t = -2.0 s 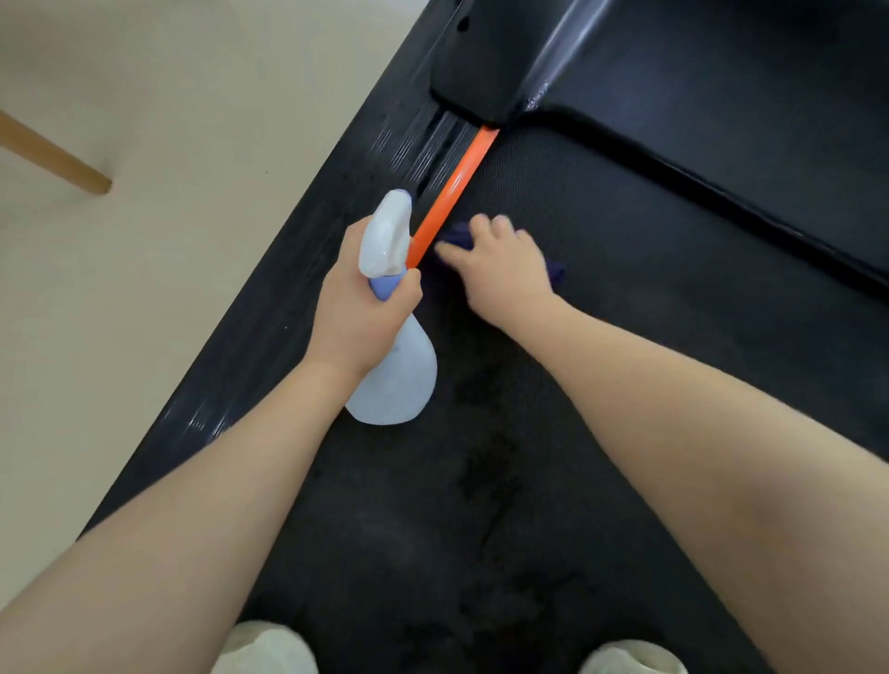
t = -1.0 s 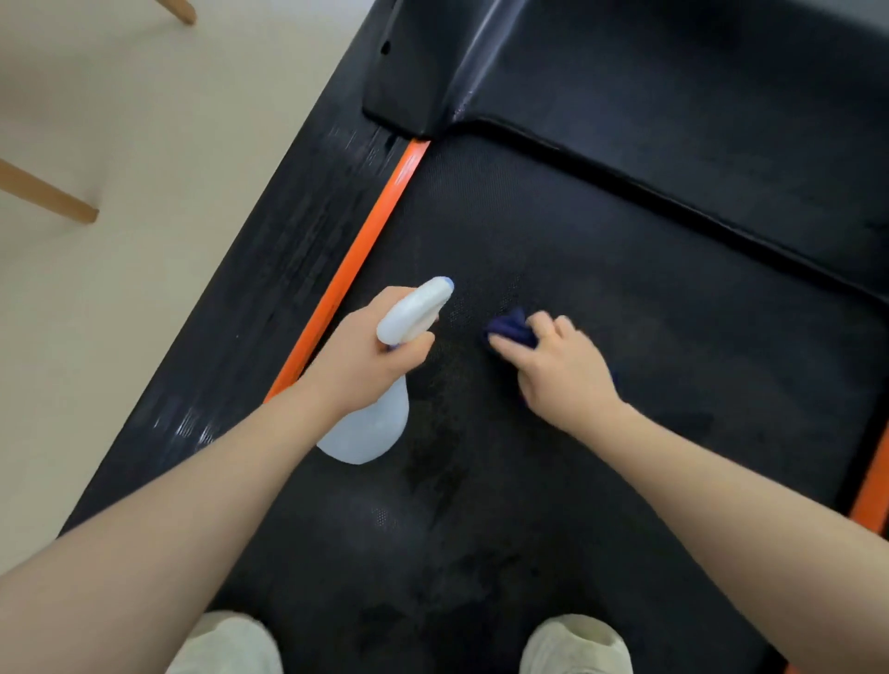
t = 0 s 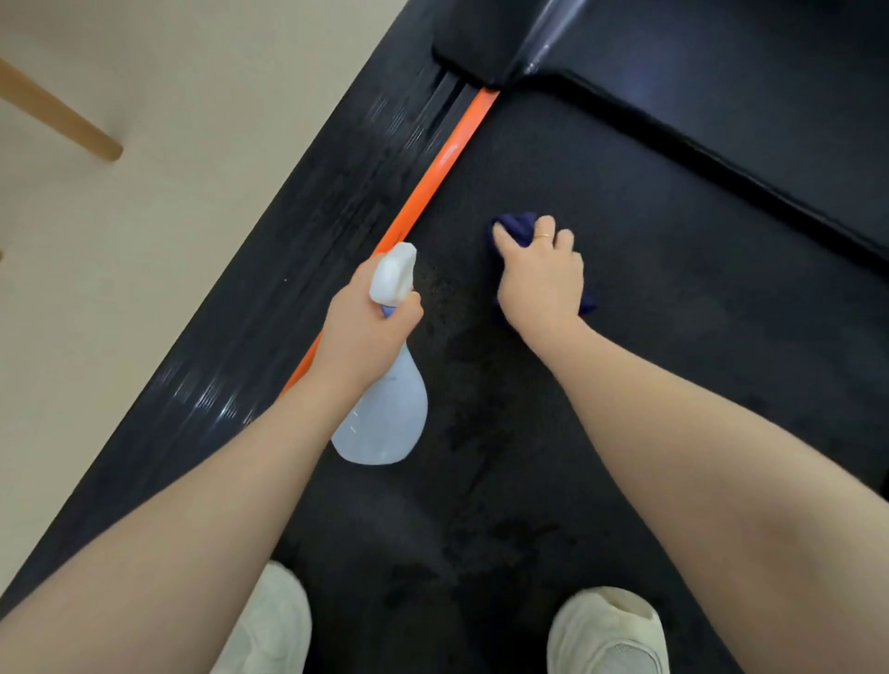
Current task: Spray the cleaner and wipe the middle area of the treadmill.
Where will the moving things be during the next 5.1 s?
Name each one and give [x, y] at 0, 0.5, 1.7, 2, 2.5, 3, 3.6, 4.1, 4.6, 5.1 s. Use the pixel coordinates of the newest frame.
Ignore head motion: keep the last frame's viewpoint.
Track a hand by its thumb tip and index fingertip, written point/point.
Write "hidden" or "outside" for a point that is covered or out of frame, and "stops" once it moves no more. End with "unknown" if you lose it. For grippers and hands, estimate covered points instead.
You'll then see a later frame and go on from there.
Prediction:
white spray bottle: [385, 375] [370, 367] [583, 446] [625, 481] [547, 336] [546, 324] [566, 338] [581, 345] [591, 365] [685, 379]
dark blue cloth: [528, 246] [447, 282] [797, 471] [774, 497] [625, 297] [636, 280] [652, 320] [742, 289] [767, 333] [759, 410]
left hand: [409, 289]/[399, 252] [390, 279]/[385, 259] [662, 390]/[648, 380] [713, 437]/[696, 440] [597, 260]/[593, 261] [597, 249]/[597, 239] [632, 279]/[627, 252] [639, 296]/[636, 281] [666, 326]/[643, 309] [751, 334]/[768, 303]
right hand: [514, 259]/[505, 208] [450, 321]/[418, 295] [814, 460]/[819, 416] [796, 487]/[798, 443] [615, 320]/[585, 274] [625, 313]/[614, 264] [645, 347]/[621, 308] [731, 301]/[714, 258] [748, 361]/[730, 315] [746, 430]/[716, 381]

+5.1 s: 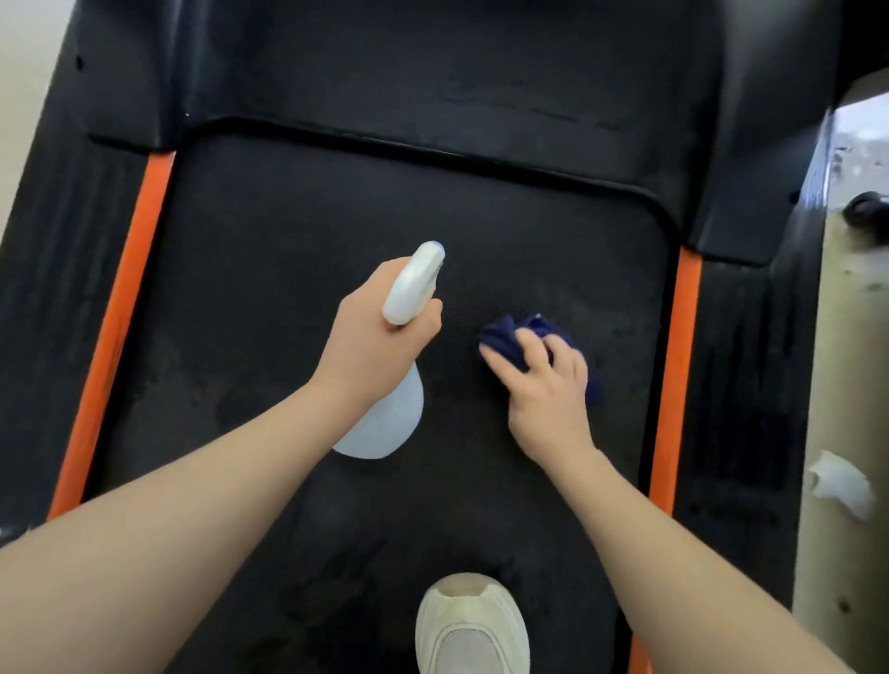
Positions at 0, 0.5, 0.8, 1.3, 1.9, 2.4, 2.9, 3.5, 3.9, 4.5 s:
white spray bottle: [392, 368] [419, 374] [422, 380] [469, 397] [444, 407] [462, 345] [480, 350] [455, 350] [415, 351] [359, 370]
dark blue cloth: [532, 353] [574, 345] [605, 350] [694, 350] [594, 383] [571, 345] [628, 289] [563, 321] [502, 324] [535, 279]
left hand: [432, 304]/[437, 271] [482, 319]/[488, 290] [482, 329]/[491, 300] [557, 409]/[559, 389] [502, 347]/[497, 327] [503, 286]/[509, 256] [538, 294]/[541, 269] [491, 286]/[498, 256] [445, 288]/[451, 272] [366, 297]/[379, 283]
right hand: [525, 377]/[492, 340] [576, 378]/[541, 337] [591, 384]/[575, 328] [710, 360]/[694, 308] [577, 413]/[575, 359] [561, 384]/[526, 341] [629, 309]/[602, 269] [550, 342]/[525, 306] [493, 360]/[464, 321] [516, 287]/[514, 243]

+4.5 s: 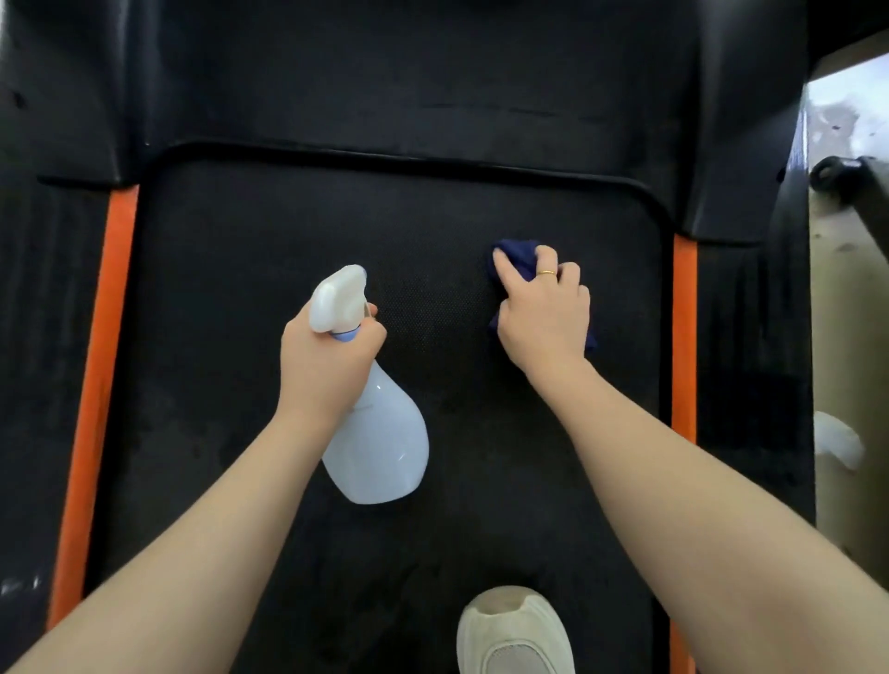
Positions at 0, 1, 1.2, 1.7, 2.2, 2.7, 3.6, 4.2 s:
white spray bottle: [367, 402] [296, 414] [299, 414] [303, 414] [302, 424] [285, 456] [446, 409] [267, 448]
dark blue cloth: [528, 281] [471, 277] [493, 262] [413, 337] [403, 267] [402, 276] [593, 366] [444, 292]
left hand: [363, 325]/[375, 309] [307, 341]/[309, 312] [308, 345]/[313, 309] [312, 347]/[311, 296] [321, 362]/[318, 298] [291, 383]/[290, 338] [493, 346]/[488, 319] [289, 379]/[302, 336]
right hand: [511, 292]/[502, 246] [519, 256]/[526, 226] [449, 310]/[464, 250] [422, 369]/[393, 345] [405, 304]/[379, 253] [404, 318]/[366, 284] [595, 405]/[572, 358] [440, 329]/[415, 268]

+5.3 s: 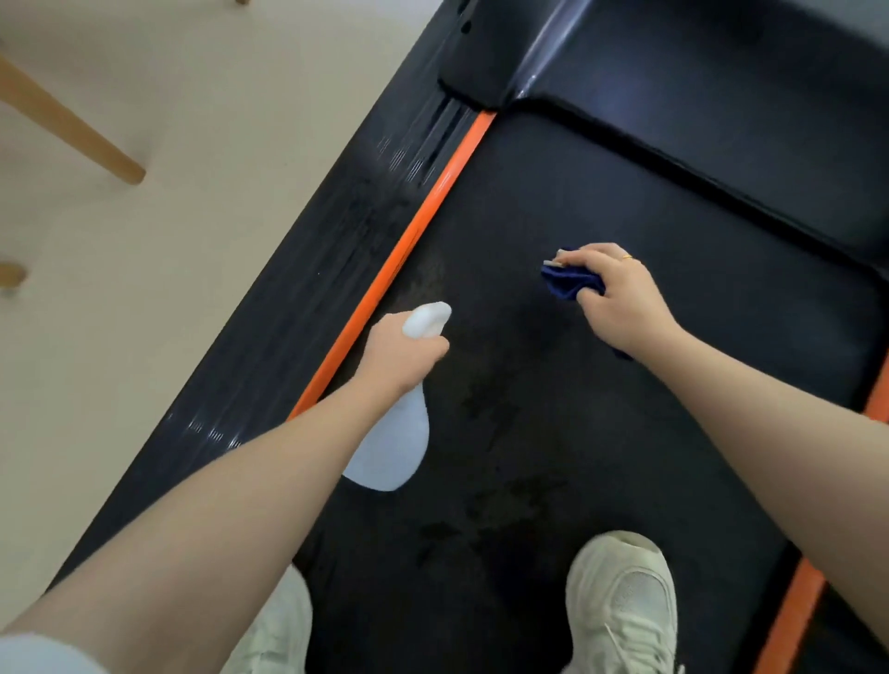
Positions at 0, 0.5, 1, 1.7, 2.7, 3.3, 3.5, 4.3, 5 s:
white spray bottle: [397, 409] [340, 363] [339, 364] [337, 359] [349, 364] [349, 367] [356, 370] [354, 366] [366, 363]
dark blue cloth: [572, 281] [427, 310] [444, 262] [409, 320] [445, 273] [448, 355] [478, 281] [502, 266] [581, 295]
left hand: [440, 344]/[442, 309] [362, 293]/[361, 290] [358, 305]/[364, 298] [348, 296]/[356, 281] [371, 308]/[385, 298] [376, 304]/[389, 297] [386, 309]/[401, 298] [381, 309]/[396, 295] [404, 301]/[401, 295]
right hand: [588, 287]/[552, 257] [419, 335]/[388, 299] [457, 285]/[429, 258] [428, 345]/[390, 313] [449, 304]/[426, 270] [471, 381]/[427, 363] [477, 314]/[454, 272] [503, 296]/[496, 244] [579, 321]/[574, 278]

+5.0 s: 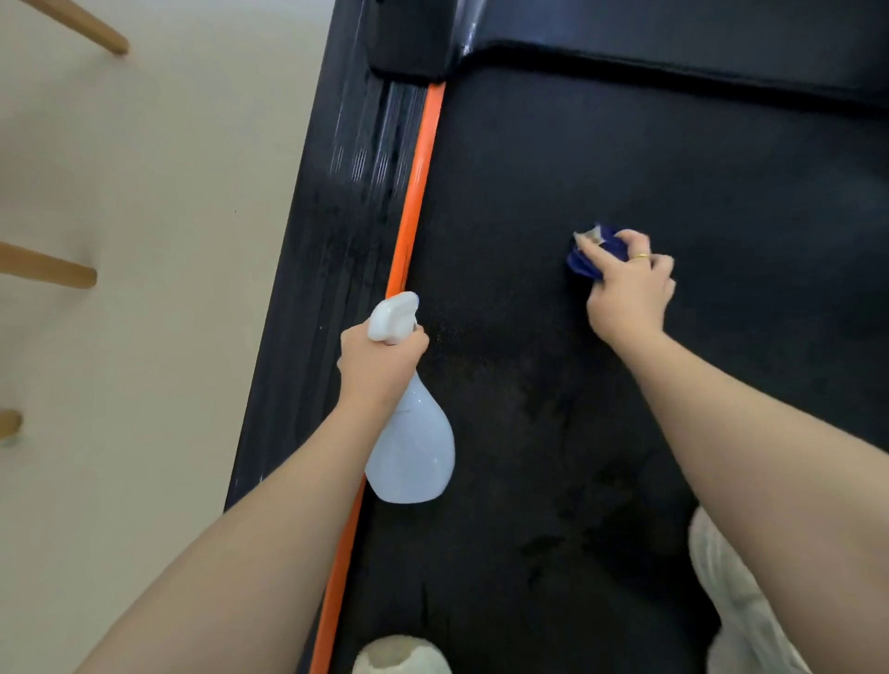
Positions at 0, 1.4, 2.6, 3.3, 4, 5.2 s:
white spray bottle: [406, 413] [527, 415] [504, 394] [519, 434] [493, 418] [527, 424]
dark blue cloth: [599, 254] [714, 281] [558, 355] [641, 298] [560, 311] [641, 310]
left hand: [421, 332]/[415, 327] [574, 333]/[566, 343] [505, 316]/[509, 301] [547, 368]/[547, 338] [484, 346]/[495, 358] [550, 347]/[552, 334]
right hand: [605, 282]/[584, 238] [721, 293]/[691, 256] [574, 391]/[521, 385] [640, 329]/[604, 283] [560, 341]/[519, 299] [645, 349]/[597, 305]

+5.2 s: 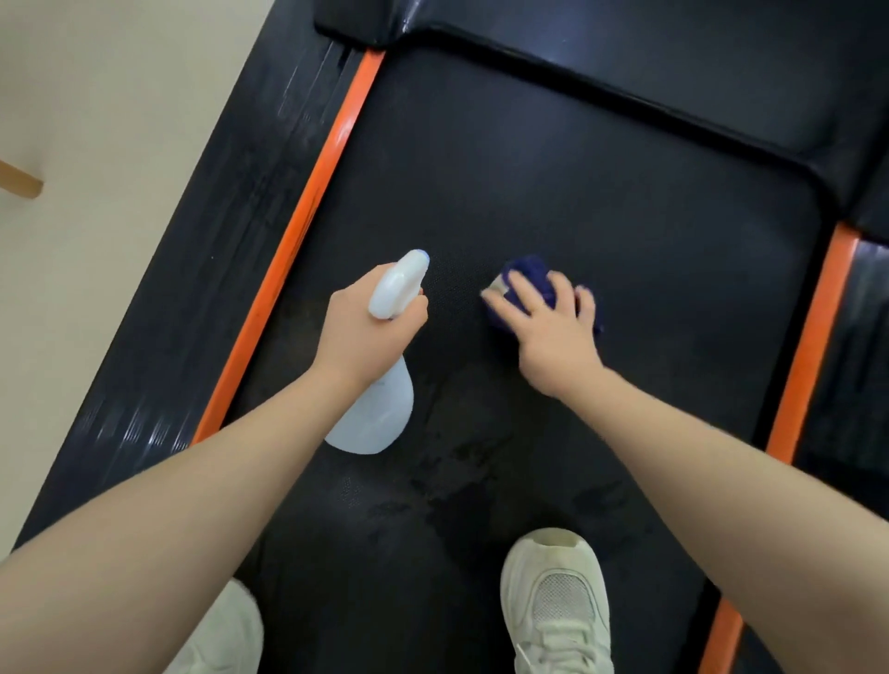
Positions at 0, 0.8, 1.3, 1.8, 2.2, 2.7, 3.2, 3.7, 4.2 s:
white spray bottle: [379, 370] [449, 385] [500, 371] [535, 369] [551, 378] [590, 382] [595, 390] [623, 447] [586, 370]
dark blue cloth: [529, 295] [569, 357] [555, 368] [634, 328] [688, 331] [702, 414] [719, 407] [821, 460] [692, 325]
left hand: [415, 299]/[421, 289] [516, 330]/[516, 318] [555, 319]/[562, 305] [597, 313]/[571, 312] [606, 324]/[608, 318] [654, 332]/[651, 325] [665, 351]/[665, 346] [715, 433]/[701, 426] [662, 326]/[644, 310]
right hand: [527, 333]/[491, 283] [580, 400]/[540, 351] [571, 397]/[524, 364] [627, 364]/[611, 309] [668, 363]/[667, 307] [682, 449]/[686, 393] [702, 435]/[704, 376] [858, 451]/[850, 394] [689, 351]/[670, 313]

